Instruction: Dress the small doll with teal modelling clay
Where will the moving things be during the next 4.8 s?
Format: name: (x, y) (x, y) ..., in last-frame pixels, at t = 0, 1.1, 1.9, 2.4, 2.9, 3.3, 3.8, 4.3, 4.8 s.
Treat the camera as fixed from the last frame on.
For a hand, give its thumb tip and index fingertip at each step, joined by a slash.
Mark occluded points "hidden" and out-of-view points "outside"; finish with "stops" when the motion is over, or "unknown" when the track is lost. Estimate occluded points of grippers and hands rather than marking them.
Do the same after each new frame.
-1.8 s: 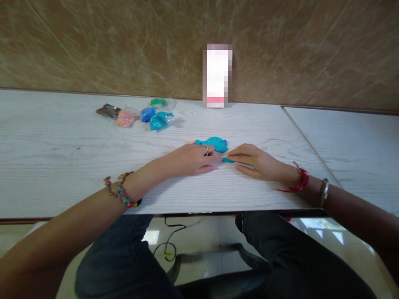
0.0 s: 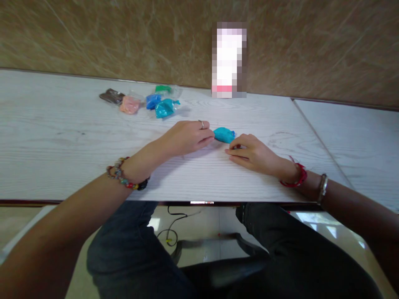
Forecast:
left hand: (211, 140)/(210, 140) (215, 146)/(219, 145) (219, 155)/(222, 154) (220, 159)/(227, 155) (222, 161)/(229, 152) (220, 161)/(225, 154) (222, 161)/(230, 151) (222, 162)/(232, 148) (220, 165)/(228, 149)
right hand: (229, 159)/(225, 156) (229, 154)/(225, 149) (233, 151)/(230, 152) (236, 152)/(234, 152) (241, 151)/(238, 152) (230, 152)/(227, 152) (235, 151)/(230, 149) (236, 152)/(233, 148) (239, 152)/(235, 150)

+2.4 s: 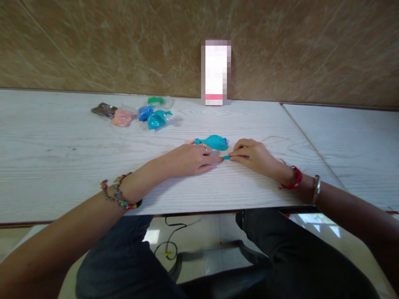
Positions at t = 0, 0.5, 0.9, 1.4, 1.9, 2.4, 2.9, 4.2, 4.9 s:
left hand: (214, 167)/(221, 162) (216, 168)/(223, 159) (214, 168)/(219, 161) (216, 169)/(223, 158) (216, 169)/(225, 155) (214, 173)/(222, 156) (211, 172)/(219, 158) (200, 147)/(203, 146) (201, 150)/(201, 150)
right hand: (230, 158)/(228, 158) (234, 158)/(232, 159) (224, 159)/(221, 159) (228, 158)/(224, 156) (230, 159)/(226, 155) (232, 158)/(228, 156) (229, 162)/(221, 157) (223, 160)/(220, 159) (217, 159)/(217, 160)

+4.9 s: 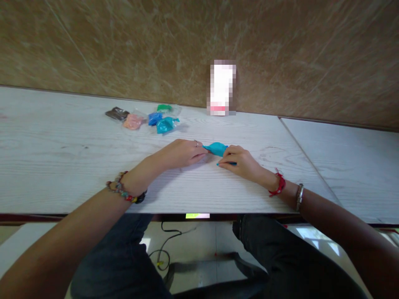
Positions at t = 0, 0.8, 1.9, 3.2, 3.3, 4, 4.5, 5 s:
left hand: (204, 155)/(204, 156) (210, 161)/(216, 159) (216, 173)/(222, 166) stops
right hand: (219, 165)/(219, 166) (235, 154)/(231, 155) (237, 171)/(227, 166) (243, 169)/(229, 162) (244, 169)/(230, 163) (245, 172)/(232, 166) stops

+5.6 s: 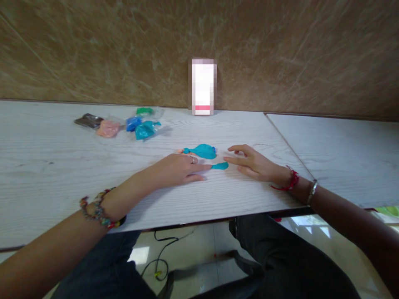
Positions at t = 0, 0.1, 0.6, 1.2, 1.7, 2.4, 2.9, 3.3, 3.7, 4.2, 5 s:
small piece of teal clay: (219, 166) (219, 166) (219, 166) (220, 166) (215, 167) (216, 167) (216, 167) (217, 166) (217, 166) (216, 162) (203, 158)
left hand: (203, 178)/(210, 168) (203, 178)/(210, 168) (204, 177)/(211, 168) (203, 178)/(211, 167) (204, 168)/(204, 165) (202, 166)/(203, 168) (205, 167)/(206, 165) (206, 167)/(208, 163) (206, 167)/(209, 163) (211, 167)/(211, 166) (189, 155)/(191, 158)
right hand: (237, 169)/(222, 163) (236, 169)/(221, 162) (232, 170)/(217, 163) (232, 169)/(217, 162) (225, 165)/(216, 159) (224, 162)/(224, 164) (225, 164)/(223, 164) (226, 163)/(222, 164) (224, 163)/(219, 162) (223, 159)/(219, 152) (211, 159)/(204, 155)

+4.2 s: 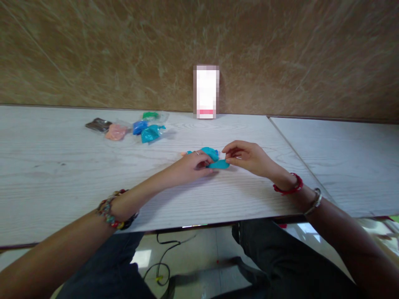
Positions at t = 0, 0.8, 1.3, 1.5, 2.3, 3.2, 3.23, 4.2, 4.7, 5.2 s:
small piece of teal clay: (219, 165) (206, 161) stops
left hand: (214, 171)/(214, 169) (192, 158)/(194, 161) (193, 160)/(193, 162) (192, 159)/(193, 161) (192, 155)/(191, 157) (194, 155)/(196, 152) (194, 155)/(196, 152) (194, 148)/(196, 152) (195, 154)/(197, 153) (197, 155)/(197, 149)
right hand: (226, 162)/(222, 156) (214, 162)/(208, 158) (215, 162)/(208, 159) (215, 162)/(209, 159) (212, 163)/(207, 160) (214, 161)/(207, 162) (214, 161)/(207, 162) (213, 164)/(208, 168) (208, 165)/(208, 165) (214, 167)/(207, 163)

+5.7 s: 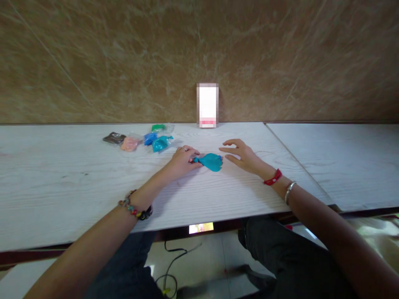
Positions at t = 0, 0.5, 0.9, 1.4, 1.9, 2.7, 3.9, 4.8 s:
small doll in teal clay dress: (208, 161) (208, 161) (207, 161) (207, 162) (208, 161) (207, 159) (198, 158) (197, 160)
left hand: (202, 164)/(200, 156) (201, 163)/(201, 154) (202, 165)/(204, 155) (200, 164)/(201, 154) (197, 166)/(194, 161) (198, 160)/(194, 157) (187, 148)/(182, 161) (139, 136)/(144, 139)
right hand: (226, 157)/(218, 152) (224, 172)/(216, 168) (224, 171)/(217, 168) (224, 172)/(216, 169) (221, 142)/(217, 143) (204, 162)/(199, 152) (212, 142)/(207, 142) (173, 131)/(172, 134)

